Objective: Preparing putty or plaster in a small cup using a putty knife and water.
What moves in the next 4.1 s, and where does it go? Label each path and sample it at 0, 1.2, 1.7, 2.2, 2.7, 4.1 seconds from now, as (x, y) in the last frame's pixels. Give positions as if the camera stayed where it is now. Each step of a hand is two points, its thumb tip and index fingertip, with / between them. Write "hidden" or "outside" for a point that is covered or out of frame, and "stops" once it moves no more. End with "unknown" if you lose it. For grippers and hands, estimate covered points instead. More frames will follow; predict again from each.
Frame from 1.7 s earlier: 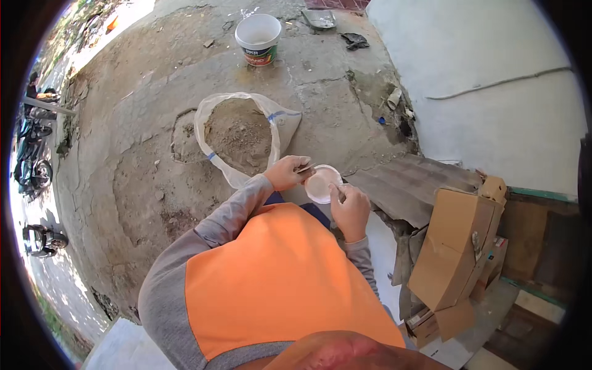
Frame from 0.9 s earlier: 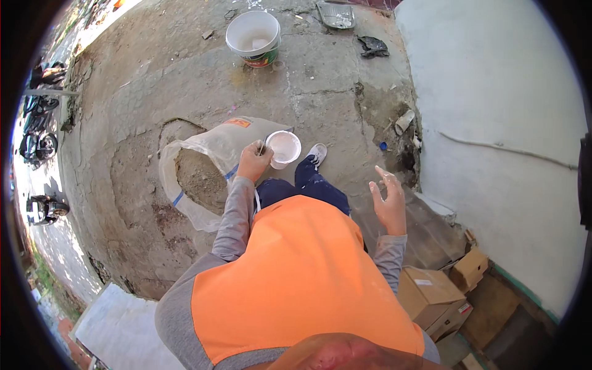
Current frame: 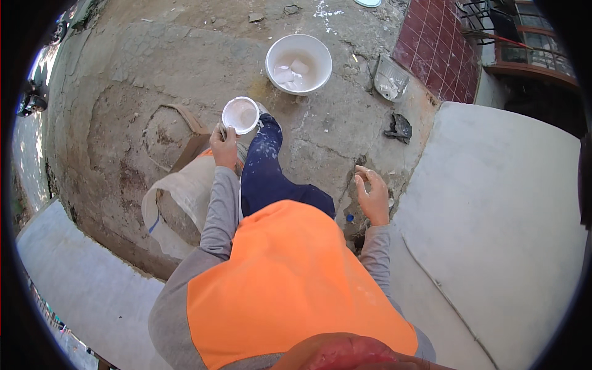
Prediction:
white plastic cup: (240, 116) (253, 109) (253, 107) (253, 104) (253, 106) (251, 114)
putty knife: (223, 133) (249, 120) (248, 117) (246, 114) (246, 115) (241, 124)
crumpled paint-coated plastic cup: (285, 75) (288, 68) (289, 74) (292, 65) (294, 68) (280, 66)
left hand: (230, 125)/(231, 130) (246, 115)/(247, 118) (247, 112)/(246, 114) (246, 110)/(246, 111) (246, 111)/(246, 112) (245, 119)/(243, 121)
right hand: (357, 177)/(359, 166) (291, 75)/(299, 77) (300, 85)/(304, 88) (300, 79)/(303, 80) (305, 76)/(308, 80) (280, 74)/(282, 72)

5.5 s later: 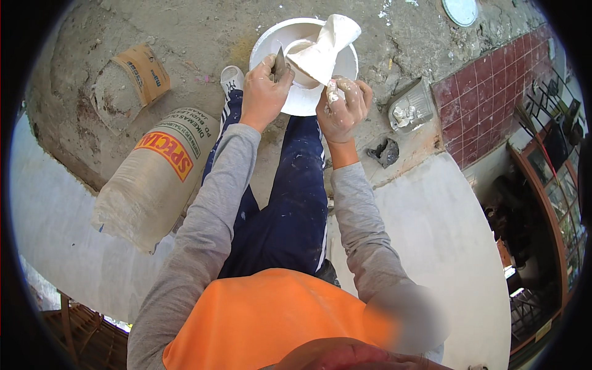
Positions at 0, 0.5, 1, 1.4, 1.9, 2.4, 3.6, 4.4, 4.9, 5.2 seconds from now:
white plastic cup: (302, 63) (312, 48) (324, 54) (337, 76) (338, 84) (347, 91) (304, 111) (251, 103) (226, 123) (225, 131)
putty knife: (279, 66) (305, 74) (286, 125) (285, 154) (292, 161) (311, 156) (278, 133) (220, 132) (194, 162) (194, 171)
crumpled paint-coated plastic cup: (326, 48) (382, 68) hidden hidden hidden hidden (367, 101) (298, 62) (295, 59) (294, 57)
left hand: (288, 67)/(281, 64) (319, 77)/(306, 67) (313, 108)/(306, 100) (319, 141)/(314, 127) (321, 146)/(318, 134) (339, 155)/(331, 136) (294, 127)/(285, 133) (233, 121)/(228, 126) (205, 145)/(202, 139) (203, 153)/(200, 150)
right hand: (330, 88)/(330, 86) (363, 114)/(363, 120) unknown

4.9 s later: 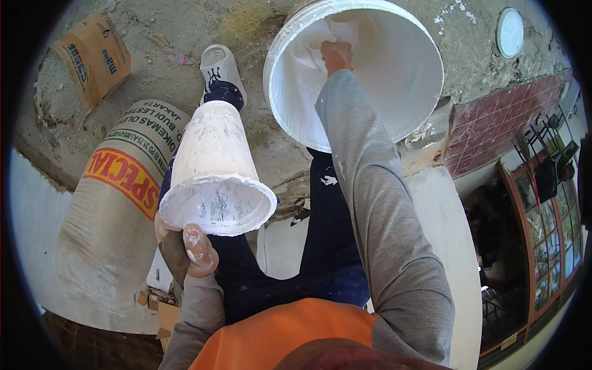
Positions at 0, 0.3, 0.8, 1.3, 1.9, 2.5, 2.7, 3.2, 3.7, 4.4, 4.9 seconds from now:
white plastic cup: (216, 171) (212, 175) (206, 169) (226, 149) (336, 180) (445, 295) (470, 334) hidden hidden hidden hidden
putty knife: (174, 253) (174, 256) (167, 254) (180, 212) (267, 221) (391, 316) (413, 347) hidden hidden hidden hidden
crumpled paint-coated plastic cup: (314, 46) (316, 43) (318, 37) (321, 29) (439, 169) (509, 293) (521, 325) hidden hidden hidden hidden
left hand: (186, 228)/(177, 197) (183, 231)/(173, 203) (179, 225)/(169, 198) (198, 188)/(197, 186) (296, 205)/(286, 215) (417, 313)/(414, 300) (438, 344)/(429, 339) unknown
right hand: (327, 48)/(334, 50) (324, 35)/(332, 37) (314, 11)/(320, 10) (328, 42)/(333, 48) (424, 203)/(429, 211) (462, 306)/(459, 326) (467, 337)/(465, 352) unknown

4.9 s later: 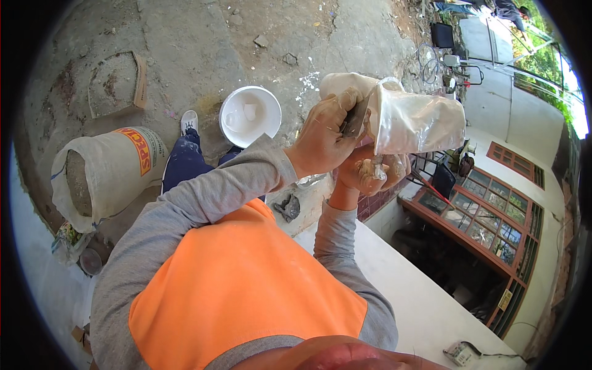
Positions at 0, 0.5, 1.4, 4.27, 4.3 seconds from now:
white plastic cup: (356, 84) (358, 97) (288, 113) (413, 156) (415, 153)
putty knife: (356, 118) (358, 133) (261, 112) (395, 165) (397, 161)
crumpled paint-coated plastic cup: (417, 122) (421, 139) (326, 121) hidden hidden
left hand: (358, 119)/(361, 107) (359, 135)/(363, 122) (272, 114)/(273, 114) (411, 152)/(408, 155) (413, 148)/(410, 151)
right hand: (374, 133)/(386, 155) (372, 144)/(387, 162) (330, 136)/(331, 145) (387, 221)/(387, 230) (392, 218)/(392, 227)

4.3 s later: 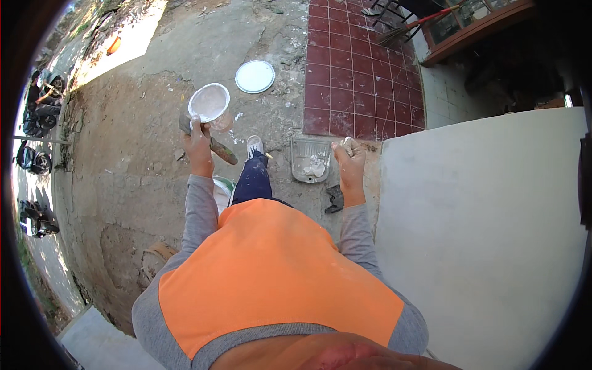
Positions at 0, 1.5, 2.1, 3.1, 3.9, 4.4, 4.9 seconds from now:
white plastic cup: (211, 105) outside outside outside outside outside outside
putty knife: (209, 142) outside outside outside outside outside outside
left hand: (196, 116)/(200, 119) outside outside outside outside outside outside
right hand: (335, 147)/(348, 156) outside outside outside outside outside outside

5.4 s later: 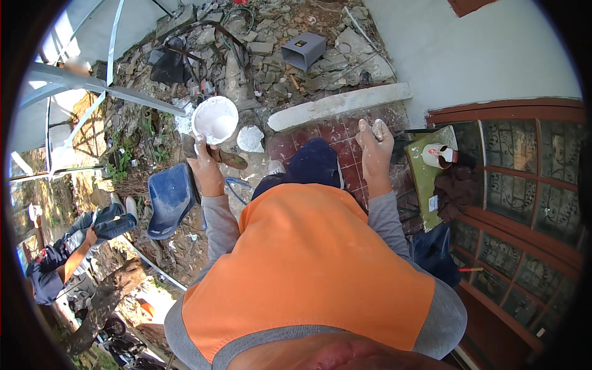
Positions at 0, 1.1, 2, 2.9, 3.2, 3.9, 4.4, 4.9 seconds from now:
white plastic cup: (216, 120) (248, 38) (231, 37) (243, 29) (250, 32) (274, 28) (270, 34) (274, 34)
putty knife: (215, 154) (225, 58) (213, 56) (226, 49) (232, 52) (256, 45) (260, 59) (262, 57)
left hand: (202, 137)/(200, 134) (234, 47)/(235, 49) (221, 46)/(222, 45) (233, 38)/(234, 39) (238, 43)/(240, 44) (264, 38)/(264, 37) (258, 44)/(261, 45) (260, 42)/(262, 44)
right hand: (360, 125)/(375, 135) (373, 34)/(368, 28) (339, 24)/(344, 25) (350, 28)/(361, 30) (355, 34)/(369, 36) (384, 36)/(388, 48) (395, 34)/(395, 47) (393, 35)/(392, 46)

